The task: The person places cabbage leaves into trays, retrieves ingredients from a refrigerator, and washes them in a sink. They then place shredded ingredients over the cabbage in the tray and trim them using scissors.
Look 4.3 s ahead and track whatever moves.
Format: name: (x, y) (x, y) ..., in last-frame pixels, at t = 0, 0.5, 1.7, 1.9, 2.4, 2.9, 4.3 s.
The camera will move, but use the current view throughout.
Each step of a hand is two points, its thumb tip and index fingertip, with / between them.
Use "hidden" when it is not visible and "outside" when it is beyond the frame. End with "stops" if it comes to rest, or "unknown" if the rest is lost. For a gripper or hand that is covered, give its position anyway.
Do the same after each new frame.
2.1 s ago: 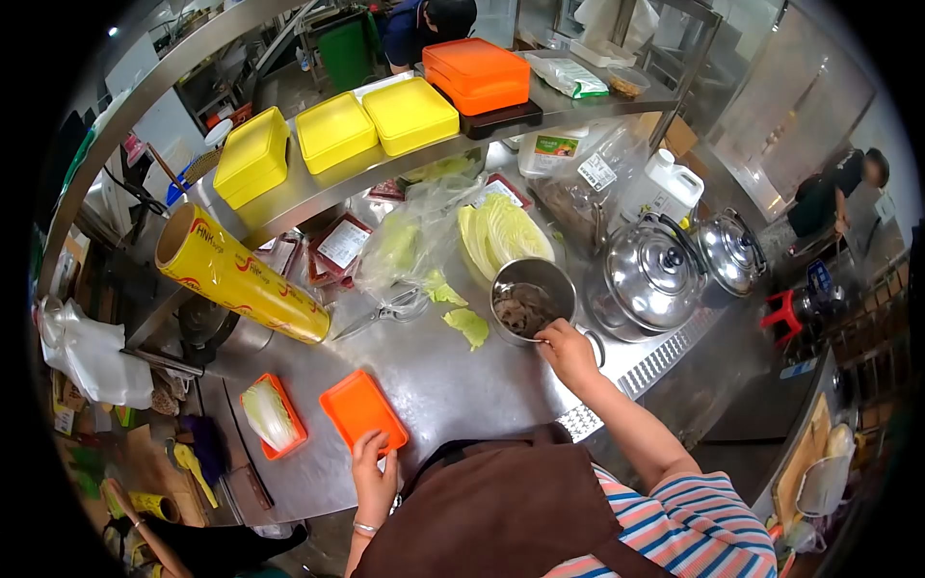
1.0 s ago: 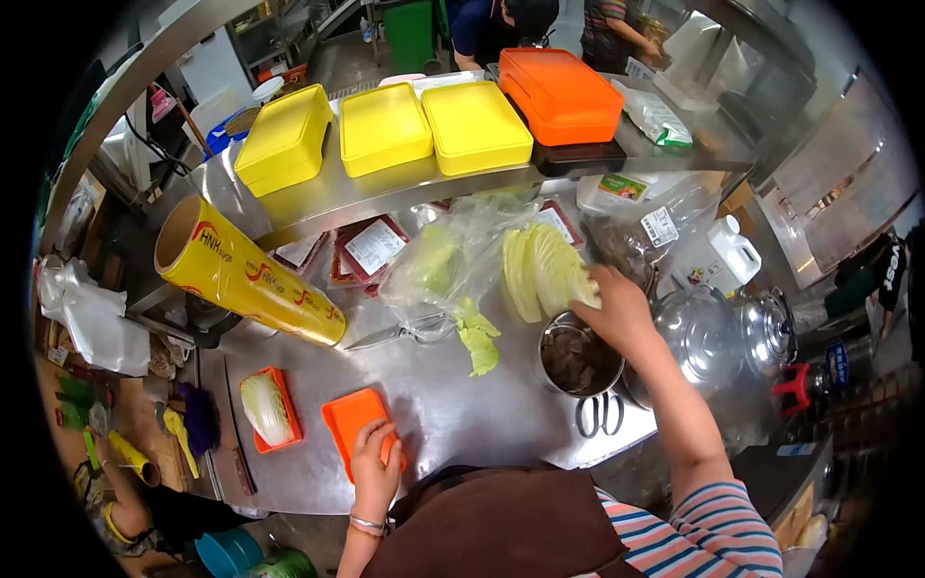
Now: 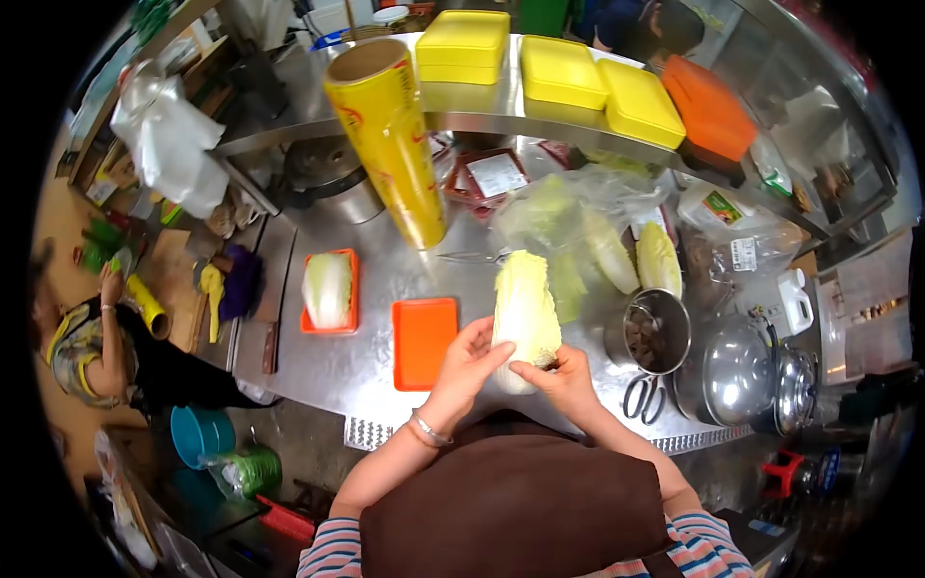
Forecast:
napa cabbage leaf: (526, 311) (463, 326) (458, 356) (455, 355) (447, 355) (447, 355) hidden
napa cabbage leaf: hidden (350, 322) (387, 325) (387, 325) (401, 346) (494, 333) (470, 353)
left hand: (509, 348)/(502, 321) (358, 334)/(338, 316) (459, 351)/(459, 319) (450, 347)/(449, 318) (385, 355)/(374, 332) (405, 338)/(399, 313) (472, 350)/(476, 319)
right hand: (517, 367)/(515, 352) (468, 363)/(466, 350) (456, 375)/(455, 364) (452, 375)/(452, 365) (462, 379)/(472, 363) (492, 340)/(488, 336) (476, 368)/(477, 352)

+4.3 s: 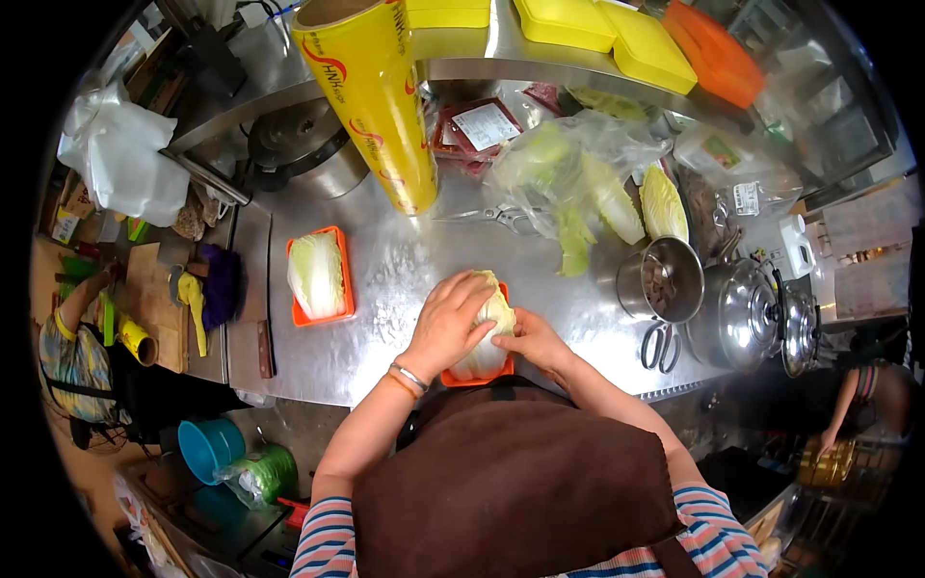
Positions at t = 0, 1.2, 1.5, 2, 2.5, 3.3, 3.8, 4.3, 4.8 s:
napa cabbage leaf: (613, 199) (593, 251) (542, 297) (466, 322) (475, 332) (479, 327) (483, 319) (497, 335) (486, 331)
bunch of napa cabbage leaves: (663, 205) (663, 205) (663, 205) (663, 205) (663, 205) (663, 205) (663, 205) (668, 200) (689, 184)
left hand: (489, 320)/(490, 287) (486, 313)/(479, 292) (438, 292)/(434, 274) (464, 333)/(463, 296) (470, 353)/(465, 299) (477, 348)/(469, 293) (487, 341)/(478, 292) (483, 334)/(482, 301) (471, 346)/(459, 309)
right hand: (492, 338)/(489, 320) (602, 275)/(601, 270) (554, 336)/(546, 326) (468, 355)/(472, 355) (479, 369)/(487, 363) (487, 351)/(484, 301) (490, 332)/(489, 291) (660, 231)/(675, 206) (686, 216)/(710, 193)

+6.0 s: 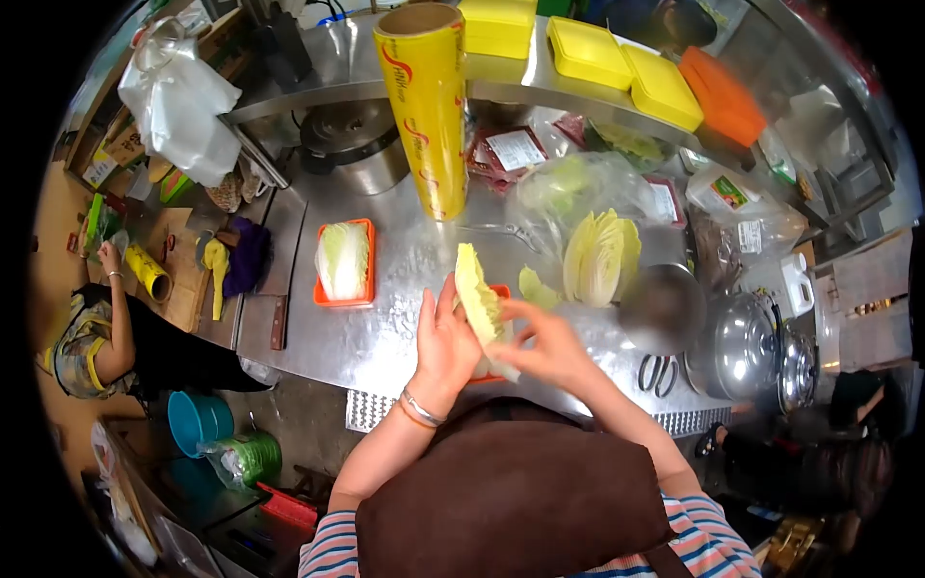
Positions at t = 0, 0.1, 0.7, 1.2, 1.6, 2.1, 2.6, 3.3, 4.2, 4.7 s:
napa cabbage leaf: (481, 306) (489, 297) (485, 322) (492, 337) (484, 331) (488, 343) (488, 329) (486, 327) (490, 326) (491, 336)
left hand: (424, 290)/(461, 270) (440, 286)/(473, 265) (461, 329)/(447, 291) (489, 346)/(491, 305) (482, 355)/(479, 297) (489, 372)/(486, 319) (493, 349)/(483, 300) (487, 335)/(476, 301) (500, 327)/(487, 297) (481, 336)/(472, 301)
right hand: (506, 339)/(519, 292) (486, 347)/(494, 301) (492, 341)/(489, 316) (493, 352)/(493, 326) (491, 347)/(485, 300) (499, 365)/(487, 323) (492, 340)/(493, 297) (494, 349)/(500, 306) (508, 361)/(501, 311) (522, 362)/(531, 320)

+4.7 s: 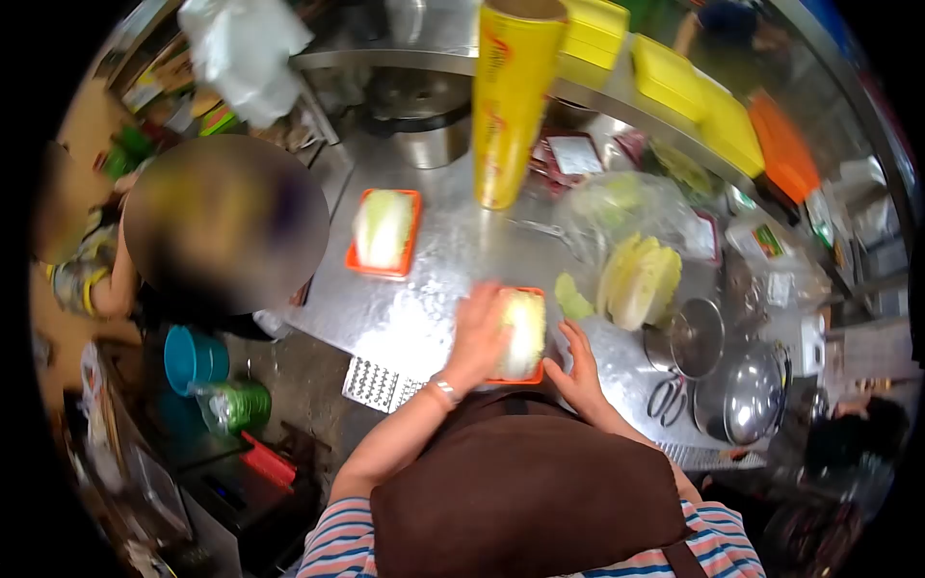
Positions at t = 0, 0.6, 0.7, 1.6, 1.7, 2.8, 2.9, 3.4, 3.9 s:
orange plastic tray: (516, 337) (484, 297) (472, 273) (456, 252) stops
round steel bowl: (688, 338) (688, 338) (688, 338) (688, 338) (688, 338) (619, 380) (608, 387) (569, 374) (544, 385)
napa cabbage leaf: (520, 334) (492, 295) (475, 269) (456, 245) stops
clear labeled bag of sliced meat: (762, 289) (762, 289) (762, 289) (762, 289) (762, 289) (759, 294) (766, 293) (753, 324) (684, 362)
handful of brown meat slices: (684, 339) (684, 339) (684, 339) (684, 339) (685, 344) (615, 380) (604, 387) (564, 375) (636, 411)
left hand: (509, 332)/(508, 295) (512, 342)/(509, 303) (496, 311)/(493, 273) (661, 369)/(643, 335) (670, 350)/(648, 327) (595, 420)/(577, 382) (586, 425)/(566, 389) (551, 409)/(532, 382) (623, 438)/(622, 402)
right hand: (544, 366)/(561, 326) (505, 346)/(514, 322) (502, 340)/(511, 312) (684, 432)/(685, 424) (688, 433)/(687, 424) (801, 278)/(801, 282) (802, 271)/(801, 277) (815, 288)/(811, 287) (729, 441)/(731, 430)

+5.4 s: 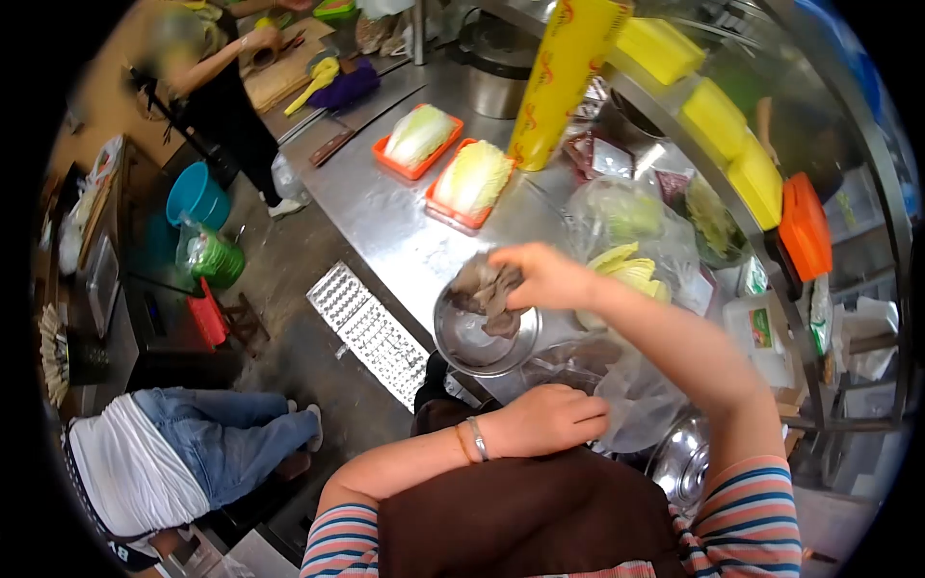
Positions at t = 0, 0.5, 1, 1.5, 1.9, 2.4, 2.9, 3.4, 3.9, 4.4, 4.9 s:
clear labeled bag of sliced meat: (600, 383) (616, 392) (591, 389) (621, 383) (581, 377) (579, 385) (628, 379) (620, 359) (638, 367) (625, 374) (629, 341)
handful of brown meat slices: (487, 290) (645, 385) hidden hidden hidden hidden hidden hidden hidden hidden hidden
left hand: (582, 433)/(600, 423) (597, 405)/(617, 401) (598, 425)/(610, 418) (606, 419)/(622, 412) (614, 443)/(629, 436) (591, 427)/(602, 418) (617, 409)/(637, 408) (629, 419)/(646, 330) (654, 360)/(656, 359) (658, 432)/(699, 341) (676, 335)/(678, 330)
right hand: (508, 303)/(487, 272) (656, 406)/(638, 384) (490, 323)/(470, 318) (663, 348)/(661, 332) (600, 365)/(603, 359) (469, 347)/(464, 343) (682, 379)/(678, 350) (666, 370)/(680, 323) (674, 387)/(690, 376) (672, 369)/(680, 355) (620, 387)/(633, 384)

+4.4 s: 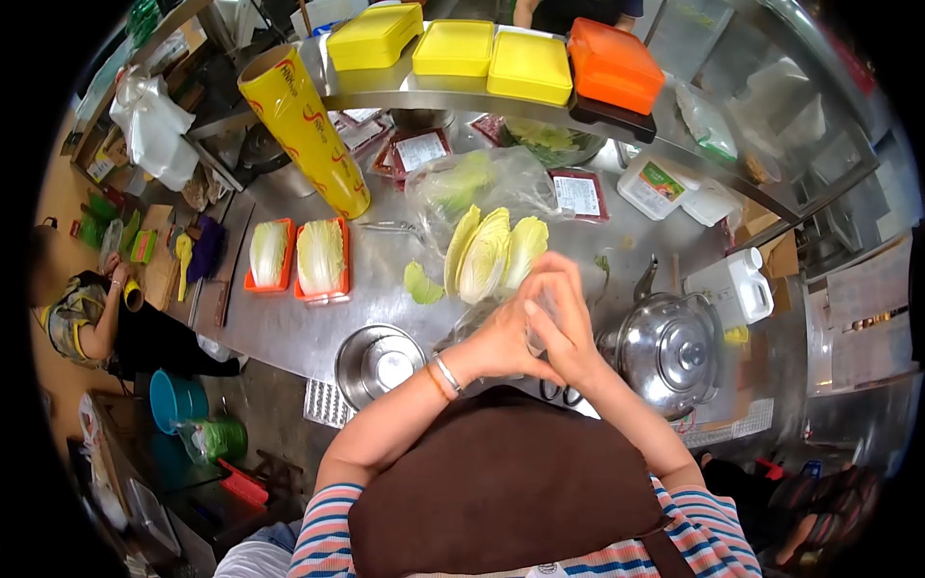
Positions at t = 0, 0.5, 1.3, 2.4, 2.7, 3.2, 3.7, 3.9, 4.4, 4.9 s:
clear labeled bag of sliced meat: (513, 332) (515, 294) (534, 337) (524, 363) (513, 363) (497, 352) (520, 355) (497, 349) (530, 316) (615, 228)
thin rubber band: hidden (469, 345) (520, 375) (541, 322) (526, 334) hidden hidden hidden hidden hidden
left hand: (566, 369)/(550, 261) (544, 263)/(546, 256) (546, 306)/(555, 291) (514, 382)/(533, 368) (512, 338)/(509, 329) (545, 347)/(550, 330) (523, 357)/(520, 319) (503, 343)/(488, 314) (423, 355)/(431, 332) (340, 400)/(332, 392)
right hand: (530, 309)/(534, 290) (484, 360)/(489, 352) (613, 321)/(573, 301) (584, 273)/(567, 284) (560, 301)/(554, 302) (495, 357)/(500, 293) (534, 328)/(518, 312) (519, 365)/(521, 307) (551, 301)/(549, 278) (641, 205)/(657, 177)

